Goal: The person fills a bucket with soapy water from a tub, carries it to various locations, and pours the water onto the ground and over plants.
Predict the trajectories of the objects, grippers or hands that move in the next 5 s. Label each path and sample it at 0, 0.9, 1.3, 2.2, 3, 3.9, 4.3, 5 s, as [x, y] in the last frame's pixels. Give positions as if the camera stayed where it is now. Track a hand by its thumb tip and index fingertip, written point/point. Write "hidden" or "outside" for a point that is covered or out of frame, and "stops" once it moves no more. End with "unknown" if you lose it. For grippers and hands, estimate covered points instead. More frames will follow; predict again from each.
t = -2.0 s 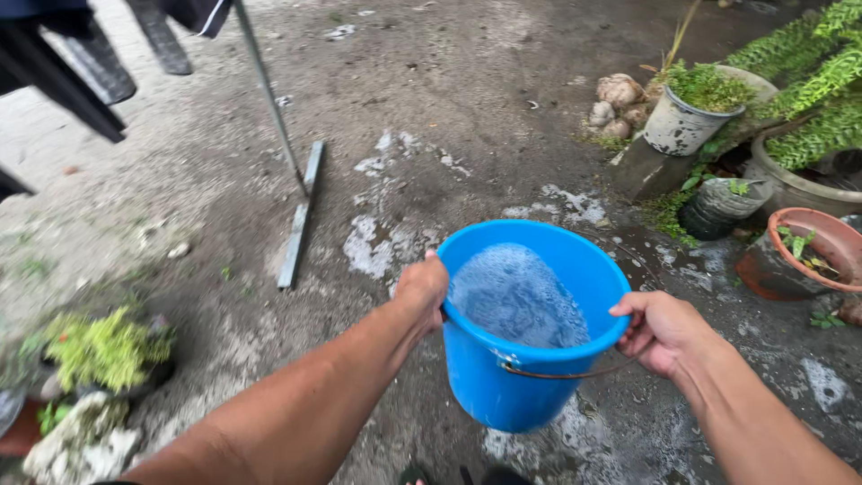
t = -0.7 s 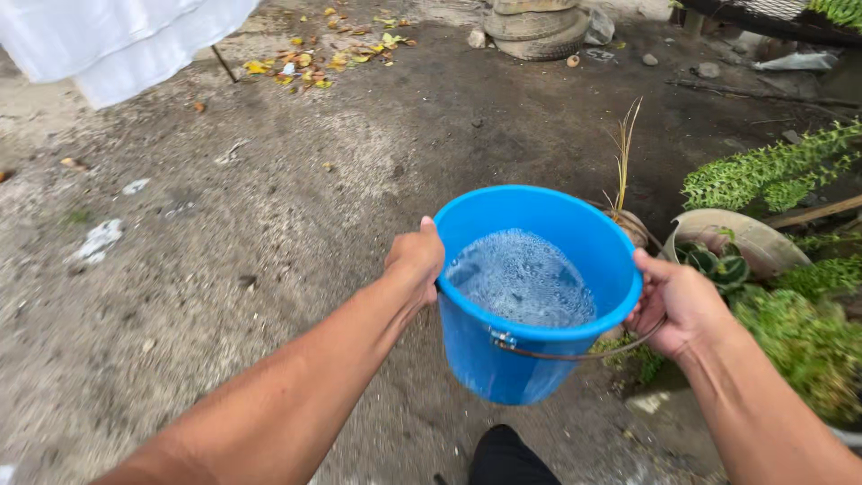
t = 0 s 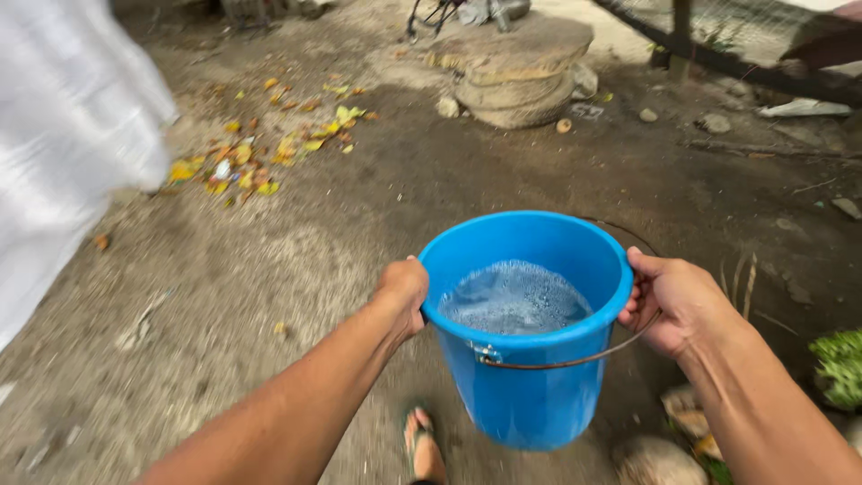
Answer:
blue plastic bucket with wire handle: [527, 321] [453, 69] [425, 34] [413, 31] outside [414, 30] outside outside
left hand: [409, 254]/[430, 267] [409, 51]/[413, 69] [392, 15]/[394, 31] [402, 35]/[408, 42] outside [422, 42]/[424, 47] outside outside
right hand: [635, 248]/[628, 268] [503, 41]/[496, 47] [468, 15]/[460, 19] [429, 6]/[428, 7] outside outside outside outside

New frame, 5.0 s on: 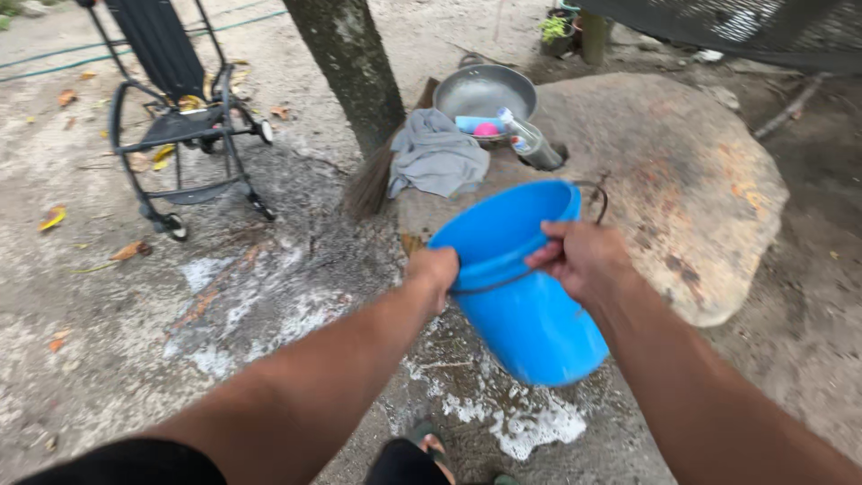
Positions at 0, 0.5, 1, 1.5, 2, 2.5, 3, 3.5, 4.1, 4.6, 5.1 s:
blue plastic bucket with wire handle: [521, 286] [490, 328] [359, 79] [425, 218] [745, 461] outside outside outside hidden hidden hidden
left hand: [447, 258]/[444, 260] [434, 297]/[450, 314] [306, 87]/[321, 92] [388, 187]/[395, 186] [616, 389]/[615, 396] outside outside outside unknown
right hand: [547, 224]/[549, 234] [465, 237]/[464, 238] [300, 1]/[303, 5] [452, 173]/[446, 177] [751, 371]/[782, 413] outside outside outside unknown

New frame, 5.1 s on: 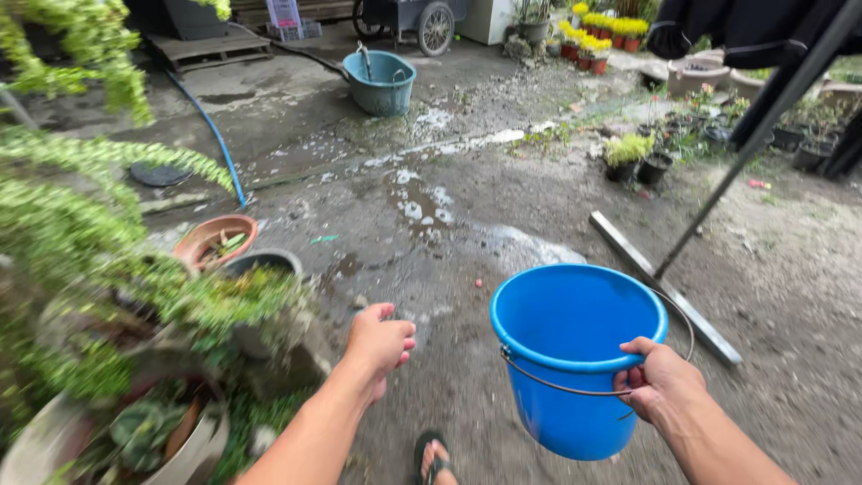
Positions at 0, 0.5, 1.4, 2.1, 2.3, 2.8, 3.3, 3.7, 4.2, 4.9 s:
blue plastic bucket with wire handle: [576, 354] [502, 189] [397, 87] [379, 33] [373, 30] [375, 52] [380, 78] [387, 85] stops
left hand: [410, 329]/[392, 306] [393, 162]/[383, 158] [334, 69]/[329, 70] [347, 46]/[343, 50] [349, 46]/[345, 49] [352, 40]/[349, 43] [363, 55]/[357, 59] [364, 65]/[359, 70] [362, 72]/[357, 77] [367, 71]/[363, 76]
right hand: [626, 344]/[644, 351] [526, 177]/[535, 178] [410, 77]/[416, 77] [395, 29]/[398, 29] [388, 26]/[392, 27] [384, 44]/[387, 43] [384, 72]/[387, 73] [390, 84]/[390, 84] [378, 85]/[380, 85] [383, 90]/[384, 89]

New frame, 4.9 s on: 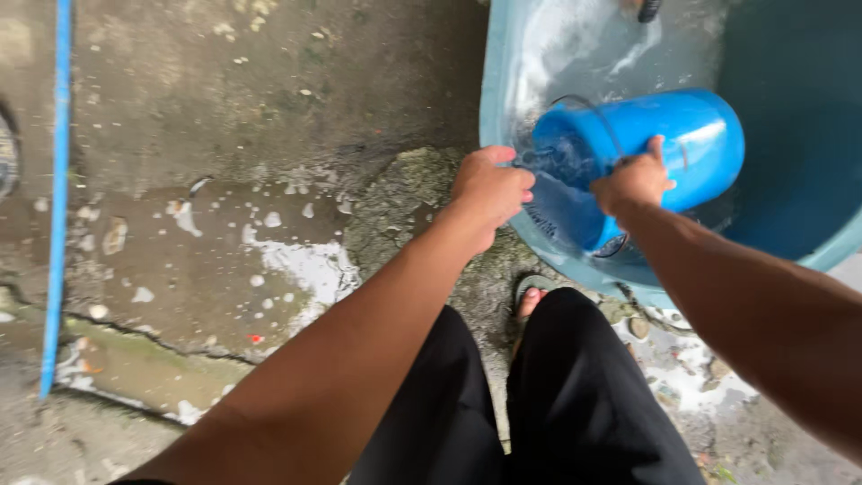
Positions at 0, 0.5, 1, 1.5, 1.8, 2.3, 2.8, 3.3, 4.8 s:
blue plastic bucket with wire handle: [636, 159] [628, 136] outside outside outside outside outside outside hidden
left hand: [530, 181]/[516, 155] [530, 153]/[517, 126] outside outside outside outside outside outside outside
right hand: [596, 190]/[616, 169] [680, 185]/[683, 173] outside outside outside outside unknown

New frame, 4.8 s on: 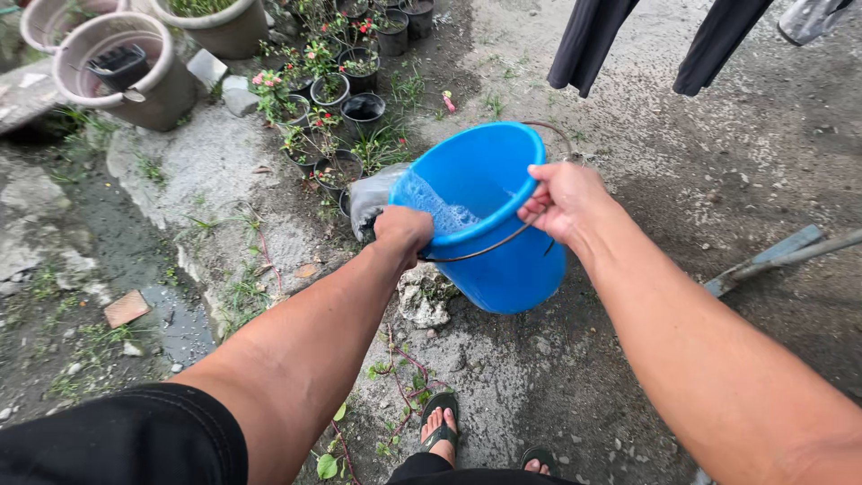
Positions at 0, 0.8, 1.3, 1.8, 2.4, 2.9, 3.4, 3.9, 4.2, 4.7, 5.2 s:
blue plastic bucket with wire handle: [481, 218] [564, 346] [338, 117] [462, 253] [659, 410] [378, 5] outside [570, 304] [590, 254] [634, 145] [665, 397]
left hand: [425, 231]/[411, 223] [490, 334]/[491, 339] [275, 122]/[283, 132] [385, 243]/[383, 250] [549, 365]/[550, 369] [314, 25]/[303, 24] outside [495, 265]/[489, 263] [512, 228]/[503, 232] [520, 169]/[518, 163] [594, 346]/[586, 349]
right hand: [531, 165]/[543, 182] [531, 254]/[539, 249] [335, 41]/[343, 45] [482, 197]/[490, 200] [647, 322]/[659, 318] outside outside [566, 196]/[569, 195] [560, 132]/[557, 131] [564, 53]/[564, 54] [744, 369]/[752, 387]

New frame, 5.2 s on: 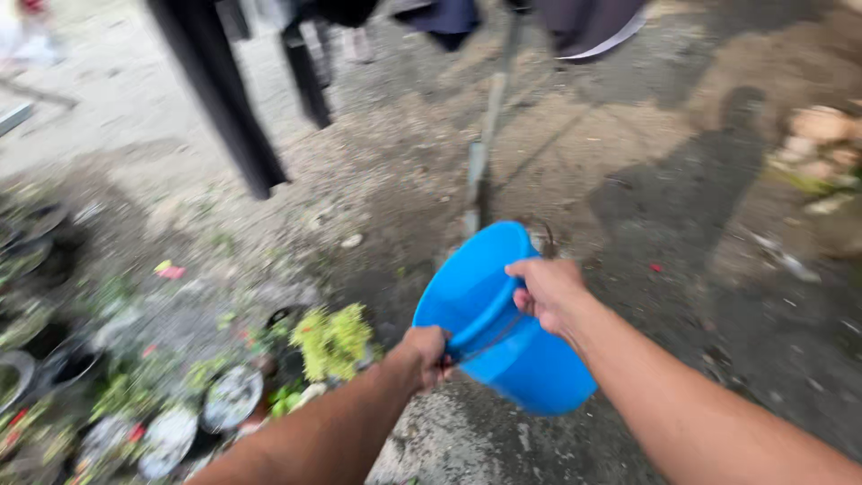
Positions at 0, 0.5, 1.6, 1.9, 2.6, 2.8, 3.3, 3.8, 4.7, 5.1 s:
blue plastic bucket with wire handle: [504, 321] outside outside hidden hidden hidden hidden hidden hidden hidden
left hand: [450, 335]/[447, 342] outside outside outside unknown
right hand: [509, 268]/[520, 273] outside outside unknown

